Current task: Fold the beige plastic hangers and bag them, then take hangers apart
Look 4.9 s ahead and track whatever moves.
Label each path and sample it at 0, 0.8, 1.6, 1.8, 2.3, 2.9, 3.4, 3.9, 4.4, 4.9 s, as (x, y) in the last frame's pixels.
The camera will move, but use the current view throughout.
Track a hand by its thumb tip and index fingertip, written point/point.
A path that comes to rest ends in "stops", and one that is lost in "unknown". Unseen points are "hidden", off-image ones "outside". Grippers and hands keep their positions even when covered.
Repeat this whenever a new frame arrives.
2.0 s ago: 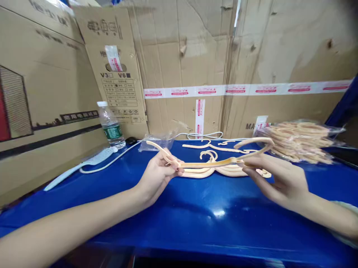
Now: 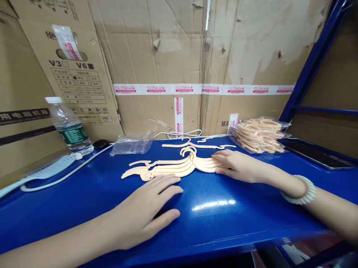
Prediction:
small beige hanger end piece: (204, 140) (204, 140) (204, 140) (204, 140) (204, 140) (204, 140) (204, 140) (204, 140) (198, 138) (171, 145)
left hand: (176, 212)/(186, 194) (173, 202)/(186, 190) (174, 204)/(184, 190) (175, 203)/(185, 190) (172, 204)/(183, 200) (172, 203)/(183, 199) (172, 203)/(183, 199) (172, 202)/(184, 194) (175, 206)/(186, 193) (174, 185)/(178, 176)
right hand: (216, 170)/(212, 163) (216, 166)/(211, 155) (217, 169)/(210, 161) (217, 168)/(210, 161) (216, 166)/(212, 164) (216, 165)/(212, 165) (216, 165)/(212, 165) (209, 140)/(204, 140) (196, 141)/(198, 140) (188, 138)/(188, 138)

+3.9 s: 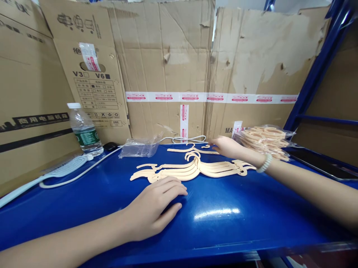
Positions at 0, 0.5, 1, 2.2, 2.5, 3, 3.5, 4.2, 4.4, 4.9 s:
beige folding plastic hanger: (193, 149) (193, 149) (193, 149) (197, 139) (209, 145) (220, 156) (220, 161) (213, 176) (213, 172) (212, 158)
small beige hanger end piece: (206, 146) (202, 144) (179, 151) (146, 155) (144, 153) (152, 154) (151, 156) (145, 158) (141, 157) (135, 160)
left hand: (179, 204)/(190, 197) (181, 207)/(191, 196) (180, 188)/(184, 179) (170, 164)/(163, 168) (169, 166)/(165, 168) (171, 169)/(165, 173) (169, 170)/(166, 172) (167, 167)/(159, 169) (167, 167)/(158, 168) (166, 164)/(156, 167)
right hand: (213, 146)/(208, 146) (201, 147)/(202, 145) (194, 144)/(194, 144) (210, 145)/(212, 145) (222, 155)/(221, 152) (228, 162)/(225, 160) (229, 165)/(225, 163) (229, 175)/(221, 175) (226, 176)/(220, 176) (223, 173)/(221, 171)

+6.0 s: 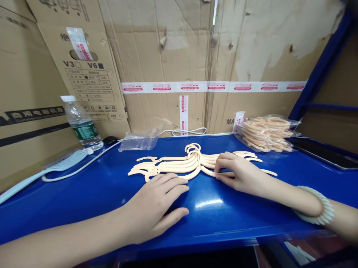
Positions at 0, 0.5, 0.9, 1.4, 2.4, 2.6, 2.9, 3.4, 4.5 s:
beige folding plastic hanger: (200, 163) (202, 160) (199, 147) stops
beige folding plastic hanger: (200, 167) (202, 165) (199, 150) stops
stack of beige plastic hangers: (199, 159) (201, 155) (198, 144) stops
left hand: (186, 210)/(197, 192) (183, 189)/(184, 163) (186, 163)/(183, 149) (193, 192)/(184, 191) (198, 235)/(176, 230) (198, 227)/(176, 227) stops
right hand: (220, 173)/(218, 176) (212, 169)/(209, 153) (206, 154)/(205, 143) (204, 174)/(201, 176) (210, 239)/(208, 244) (209, 229)/(209, 238) (209, 226)/(209, 238) (211, 230)/(211, 241) (209, 234)/(206, 237)

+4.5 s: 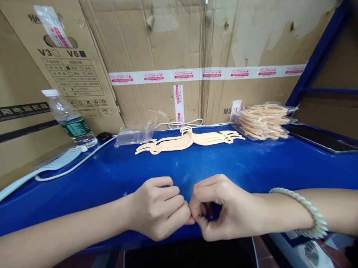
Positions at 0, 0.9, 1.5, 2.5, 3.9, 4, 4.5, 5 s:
beige folding plastic hanger: (193, 143) (193, 143) (193, 143) (198, 129) (195, 143) (193, 143) (190, 138) (192, 141)
left hand: (195, 215)/(172, 216) (192, 214)/(175, 215) (192, 217)/(179, 210) (175, 187)/(183, 186) (170, 159)/(171, 144) (170, 158)/(176, 150) (166, 151)/(170, 150) (169, 152)/(172, 151)
right hand: (204, 222)/(201, 226) (201, 227)/(197, 218) (197, 184)/(197, 181) (217, 141)/(216, 138) (215, 155)/(212, 155) (216, 156)/(211, 155) (231, 135)/(222, 136) (233, 134)/(225, 134)

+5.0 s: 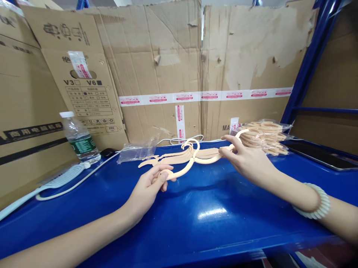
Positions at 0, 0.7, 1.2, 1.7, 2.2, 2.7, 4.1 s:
beige folding plastic hanger: (194, 159) (191, 155) (199, 190) (193, 194) (192, 192) (188, 187) (192, 196)
left hand: (172, 170)/(174, 169) (173, 170)/(170, 166) (178, 174)/(172, 164) (183, 179)/(180, 170) (185, 187)/(184, 166) (181, 184)/(178, 171) (179, 191)/(185, 177)
right hand: (233, 152)/(225, 152) (221, 156)/(217, 149) (216, 160)/(216, 150) (207, 194)/(193, 184) (209, 202)/(190, 180) (210, 204)/(193, 180) (206, 202)/(193, 183)

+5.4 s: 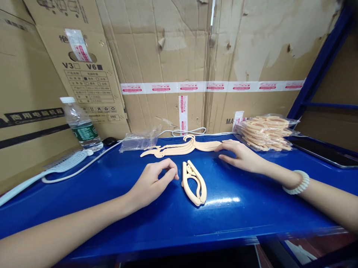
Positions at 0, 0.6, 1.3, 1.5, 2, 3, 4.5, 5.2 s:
beige folding plastic hanger: (195, 147) (195, 147) (197, 148) (198, 149) (199, 140) (193, 140) (198, 159) (198, 199)
beige folding plastic hanger: (194, 184) (194, 184) (195, 184) (191, 182) (175, 178) stops
left hand: (176, 168)/(176, 179) (174, 171)/(175, 185) (191, 221)/(209, 192) (190, 222)/(206, 194) (182, 180)/(185, 161) (176, 160)/(175, 157) (172, 156)/(168, 145) (186, 170)/(179, 158)
right hand: (220, 156)/(214, 153) (220, 157)/(213, 142) (220, 156)/(214, 148) (221, 154)/(217, 153) (223, 150)/(225, 151) (224, 150)/(219, 149) (229, 145)/(223, 140) (211, 182)/(201, 181)

